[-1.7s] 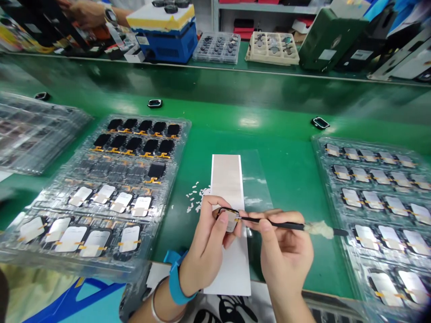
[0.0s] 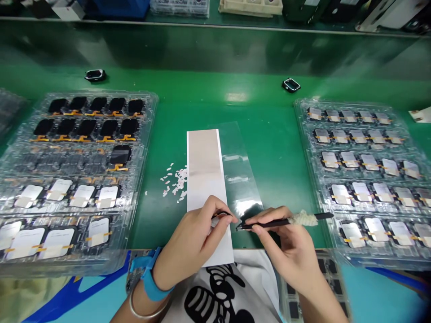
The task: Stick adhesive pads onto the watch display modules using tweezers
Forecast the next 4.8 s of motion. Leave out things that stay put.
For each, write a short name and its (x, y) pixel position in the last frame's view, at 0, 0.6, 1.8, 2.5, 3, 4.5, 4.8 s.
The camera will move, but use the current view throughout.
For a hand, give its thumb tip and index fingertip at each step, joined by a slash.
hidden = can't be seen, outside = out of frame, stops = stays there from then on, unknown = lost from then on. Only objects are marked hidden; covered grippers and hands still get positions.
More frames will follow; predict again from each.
black tweezers with taped handle: (286, 222) (289, 218) (288, 218) (291, 215) (323, 237) (276, 218) (275, 218)
watch display module: (222, 216) (216, 214) (229, 236) (224, 234) (212, 198) (207, 186) (206, 186)
left hand: (229, 216)/(230, 218) (224, 213)/(222, 216) (231, 238)/(237, 237) (229, 233)/(236, 232) (220, 196)/(233, 177) (209, 191)/(217, 159) (207, 192)/(216, 160)
right hand: (255, 227)/(255, 222) (259, 224)/(261, 223) (257, 226)/(259, 221) (261, 222)/(264, 219) (260, 213)/(277, 223) (229, 202)/(238, 203) (229, 202)/(239, 201)

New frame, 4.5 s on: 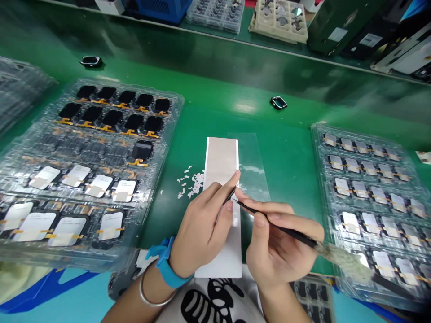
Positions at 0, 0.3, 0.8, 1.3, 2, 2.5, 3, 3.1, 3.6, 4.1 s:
black tweezers with taped handle: (311, 242) (309, 242) (307, 242) (305, 242) (305, 240) (299, 235) (294, 231) (297, 237) (266, 240) (267, 230)
watch display module: (230, 196) (229, 196) (228, 195) (228, 196) (228, 199) outside hidden hidden hidden hidden
watch display module: (142, 149) (142, 149) (142, 149) (142, 149) (142, 149) (142, 149) (142, 149) (142, 149) (180, 183) (233, 231)
left hand: (231, 202)/(242, 171) (229, 202)/(240, 171) (229, 201)/(239, 171) (229, 203)/(239, 171) (229, 201)/(242, 172) outside (2, 153)/(6, 136) (59, 154)/(68, 143) (136, 150)/(137, 150) (235, 239)/(243, 223)

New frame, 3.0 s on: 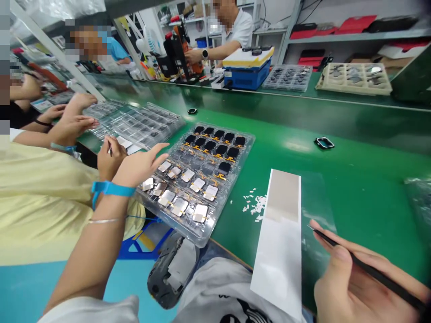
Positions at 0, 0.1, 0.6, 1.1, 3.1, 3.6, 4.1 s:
black tweezers with taped handle: (380, 278) (385, 283) (337, 290) (337, 282) hidden hidden hidden
watch display module: (224, 168) (224, 168) (250, 199) (298, 258) hidden hidden hidden
clear plastic backing film: (319, 224) (319, 224) (319, 224) (313, 225) (361, 250) stops
left hand: (172, 157)/(171, 149) (192, 162)/(192, 157) (223, 168)/(221, 168) (301, 266)/(309, 255) unknown
right hand: (320, 241)/(348, 256) (316, 240)/(345, 251) (318, 266)/(302, 241) (318, 275)/(313, 255) unknown

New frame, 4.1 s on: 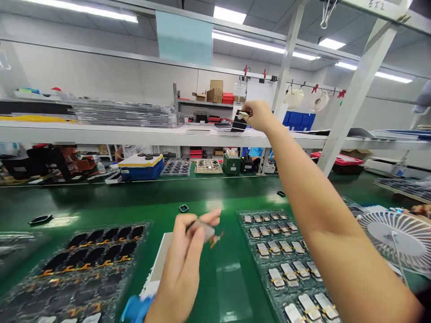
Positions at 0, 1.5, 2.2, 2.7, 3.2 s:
black tweezers with taped handle: (243, 114) (259, 142) (264, 118) (264, 122) (274, 129)
watch display module: (202, 231) (224, 119) (226, 119) (231, 122) hidden
sheet of black adhesive pads: (239, 123) (247, 135) (250, 122) (252, 123) (259, 124)
left hand: (199, 223)/(202, 230) (226, 118)/(226, 115) (230, 109)/(228, 112) (237, 113)/(233, 112) unknown
right hand: (241, 115)/(238, 115) (262, 146)/(257, 141) (255, 114)/(257, 111) (254, 119)/(255, 113) (265, 124)/(267, 125)

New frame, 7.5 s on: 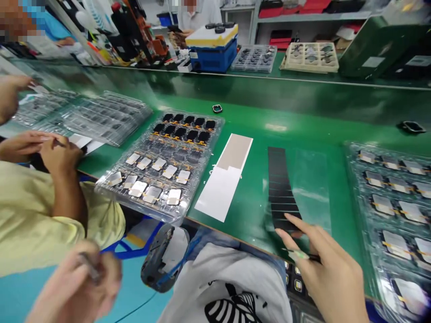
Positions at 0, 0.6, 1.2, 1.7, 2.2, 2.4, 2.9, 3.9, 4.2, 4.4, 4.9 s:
black tweezers with taped handle: (302, 256) (291, 230) (283, 206) (274, 217) (264, 217) (262, 218) (264, 168) (301, 190) (269, 182) (275, 176) (269, 183)
watch display module: hidden (236, 209) (243, 185) (244, 195) (241, 195) (242, 196) (246, 202) (251, 201) (231, 193) stops
white sheet of beige adhesive pads: (226, 174) (225, 172) (232, 164) (232, 164) (232, 164) (232, 164) (233, 171) (254, 187) stops
sheet of black adhesive pads: (281, 190) (275, 183) (279, 169) (279, 169) (279, 169) (279, 169) (279, 169) (299, 186) (295, 173) stops
right hand: (283, 235)/(286, 216) (282, 216)/(281, 205) (255, 196)/(259, 183) (259, 194)/(258, 192) (260, 194)/(254, 188) (260, 195)/(251, 191) (250, 167)/(247, 167) (288, 185)/(278, 179) (240, 181)/(242, 191) (242, 182)/(243, 194) (237, 186)/(239, 197)

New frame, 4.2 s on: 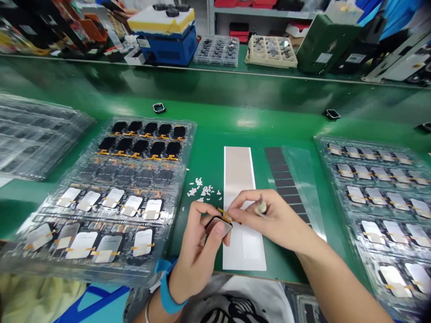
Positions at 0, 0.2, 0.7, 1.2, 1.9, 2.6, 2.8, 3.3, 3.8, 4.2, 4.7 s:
black tweezers with taped handle: (261, 206) (267, 198) (260, 204) (261, 211) (259, 211) (281, 184) (277, 183) (276, 184) (277, 183) (275, 182) (300, 184)
watch display module: (218, 226) (219, 229) (217, 221) (218, 222) (218, 224) (247, 219) (248, 219) (248, 219) (249, 219) (248, 219) (239, 215)
left hand: (220, 220)/(218, 220) (225, 224)/(222, 225) (223, 219)/(221, 221) (222, 220)/(220, 219) (225, 218)/(222, 219) (248, 224)/(255, 218) (245, 223)/(254, 215) (245, 222)/(254, 214) (246, 221)/(255, 216) (246, 221)/(254, 214) (240, 219)/(248, 209)
right hand: (227, 212)/(232, 223) (231, 214)/(234, 226) (224, 219)/(229, 226) (224, 217)/(230, 223) (227, 215)/(230, 224) (260, 183)/(263, 186) (253, 183)/(259, 186) (253, 184)/(259, 185) (254, 182)/(259, 185) (254, 182)/(260, 184) (272, 187)/(277, 190)

